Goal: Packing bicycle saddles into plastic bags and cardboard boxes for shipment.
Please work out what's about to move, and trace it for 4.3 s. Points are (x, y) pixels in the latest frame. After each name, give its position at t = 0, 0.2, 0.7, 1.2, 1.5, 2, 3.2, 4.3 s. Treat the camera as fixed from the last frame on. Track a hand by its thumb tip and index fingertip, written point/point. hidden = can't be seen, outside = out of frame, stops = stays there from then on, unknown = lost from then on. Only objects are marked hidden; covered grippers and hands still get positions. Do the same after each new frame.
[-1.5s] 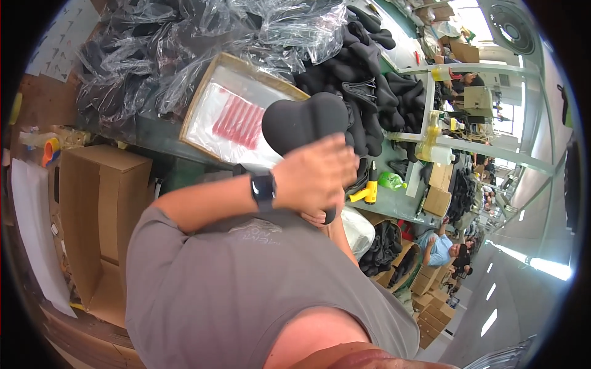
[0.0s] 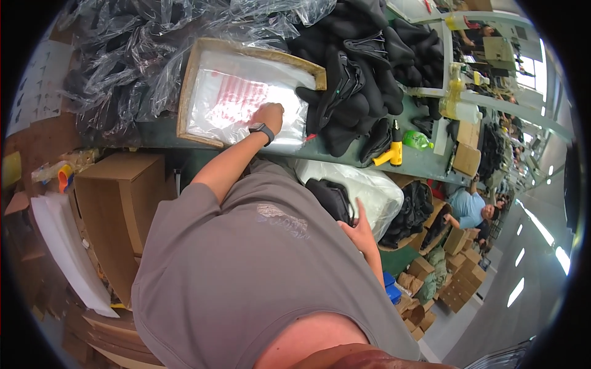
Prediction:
black bicycle saddle: (330, 198) (372, 161) (287, 109) (198, 89) (114, 58) hidden hidden hidden
clear plastic bag with red print: (242, 103) (241, 103) (249, 131) (198, 107) (123, 61) hidden hidden hidden
black bicycle saddle: (342, 85) (342, 85) (342, 85) (342, 85) (349, 82) (358, 79) (359, 132) (236, 81)
clear plastic bag with red print: hidden hidden hidden hidden (247, 105) (247, 105) (240, 97) (218, 104)
left hand: (281, 109)/(278, 110) (262, 99)/(265, 103) (231, 143)/(238, 141) (197, 175)/(198, 177) (100, 89)/(107, 81) (238, 77)/(229, 54) (260, 100)/(265, 103) (219, 113)/(231, 113)
right hand: (339, 224)/(362, 197) (343, 191)/(361, 176) (310, 133)/(284, 135) (221, 128)/(237, 74) (157, 145)/(149, 100) (325, 101)/(345, 105) (340, 155)/(345, 146) (271, 101)/(268, 103)

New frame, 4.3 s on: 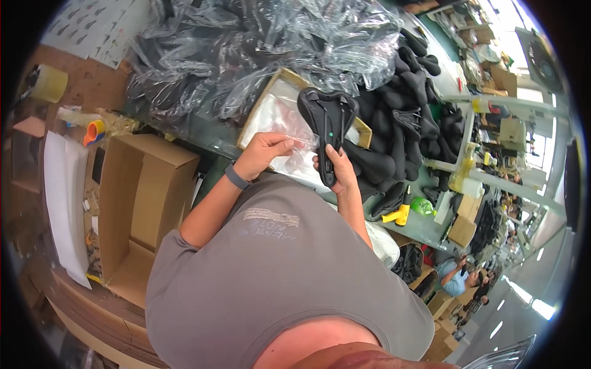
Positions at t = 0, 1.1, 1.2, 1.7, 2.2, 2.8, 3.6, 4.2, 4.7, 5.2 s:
black bicycle saddle: (328, 125) outside outside hidden hidden hidden hidden hidden hidden hidden
clear plastic bag with red print: (294, 134) outside outside hidden hidden hidden hidden hidden hidden hidden
stack of clear plastic bags: (282, 125) (282, 125) (282, 125) (282, 125) (291, 140) (290, 141) (287, 141) (292, 139) (295, 135) (392, 106)
left hand: (291, 141)/(298, 144) outside outside (295, 133)/(300, 126) (303, 112)/(314, 102) (300, 113)/(308, 106) (293, 118)/(304, 108) (300, 123)/(302, 123) (304, 122)/(313, 117) (401, 81)/(395, 33)
right hand: (328, 145)/(323, 145) (299, 136)/(304, 123) (310, 140)/(317, 127) (328, 130)/(330, 126) (329, 134)/(328, 122) (328, 133)/(328, 126) (323, 132)/(323, 125) (325, 137)/(323, 130) (327, 141)/(323, 136) (431, 120)/(423, 114)

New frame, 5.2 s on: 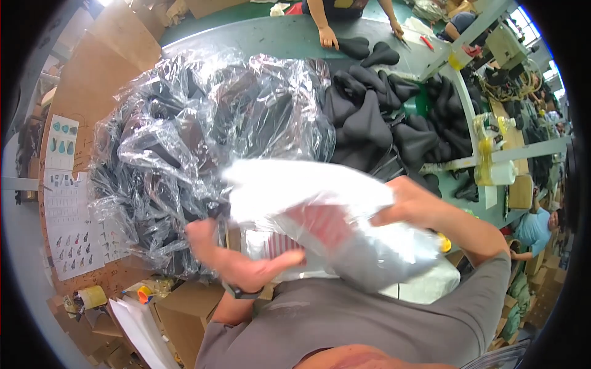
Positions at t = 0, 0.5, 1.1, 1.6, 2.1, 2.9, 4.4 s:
stack of clear plastic bags: (328, 220) (377, 24) (363, 57) (368, 39) hidden hidden hidden
black bicycle saddle: (373, 238) (373, 238) (373, 238) (373, 238) (373, 238) (373, 251) (357, 298)
left hand: (276, 251)/(208, 239) (280, 208)/(261, 192) (281, 211)/(258, 198) (282, 208)/(260, 195) (284, 210)/(266, 191) (358, 276)/(357, 256) (346, 275)/(346, 266)
right hand: (373, 224)/(365, 213) (413, 50)/(409, 45) (375, 74)/(374, 76) (380, 55)/(377, 58) (363, 238)/(370, 227) (390, 258)/(397, 252) (383, 307)/(340, 315)

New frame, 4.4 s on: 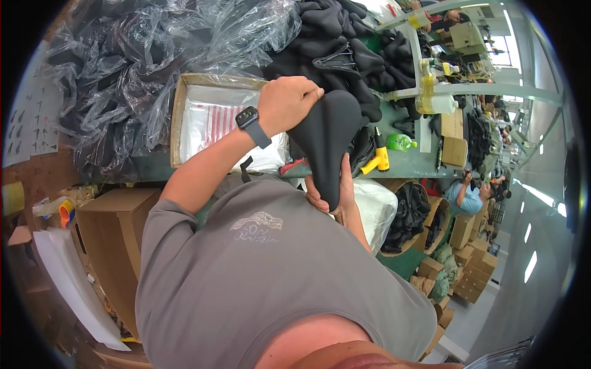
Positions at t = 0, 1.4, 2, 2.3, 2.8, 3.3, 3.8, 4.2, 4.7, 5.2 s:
black bicycle saddle: (328, 134) (344, 160) (329, 134) (326, 132) (241, 108) (176, 91) (70, 42) hidden hidden hidden
clear plastic bag with red print: (222, 127) (222, 127) (222, 127) (227, 126) (206, 141) (177, 103) (80, 41) hidden hidden hidden
black bicycle saddle: (351, 99) (351, 99) (351, 99) (351, 99) (351, 99) (351, 99) (351, 99) (351, 99) (344, 70) (337, 117)
left hand: (321, 94)/(317, 93) (273, 138)/(268, 134) (274, 138)/(268, 133) (249, 130)/(254, 130) (159, 155)/(159, 155) (141, 177)/(155, 174) (76, 49)/(77, 47) (224, 116)/(215, 98) (296, 124)/(301, 115) (368, 108)/(379, 83)
right hand: (352, 154)/(306, 162) (334, 183)/(334, 184) (327, 155)/(324, 155) (325, 154)/(322, 153) (253, 153)/(244, 143) (196, 118)/(200, 105) (194, 133)/(190, 117) (332, 93)/(343, 83) (378, 103)/(384, 91) (358, 150)/(324, 157)

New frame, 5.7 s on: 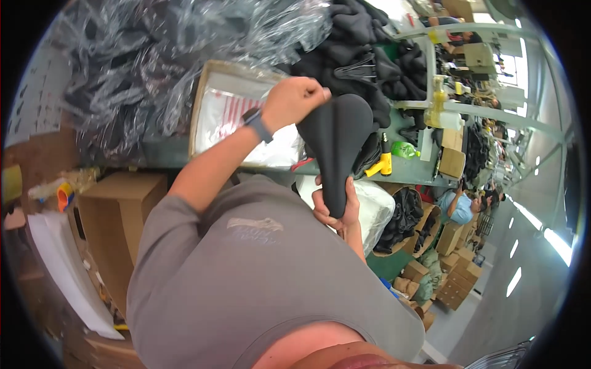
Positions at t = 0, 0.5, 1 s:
black bicycle saddle: (336, 138) (330, 179) (350, 155)
left hand: (325, 97)/(317, 90) (286, 139)/(281, 135) (272, 124)/(272, 125)
right hand: (354, 177)/(317, 181) (316, 215)/(324, 207) (346, 178)/(346, 175)

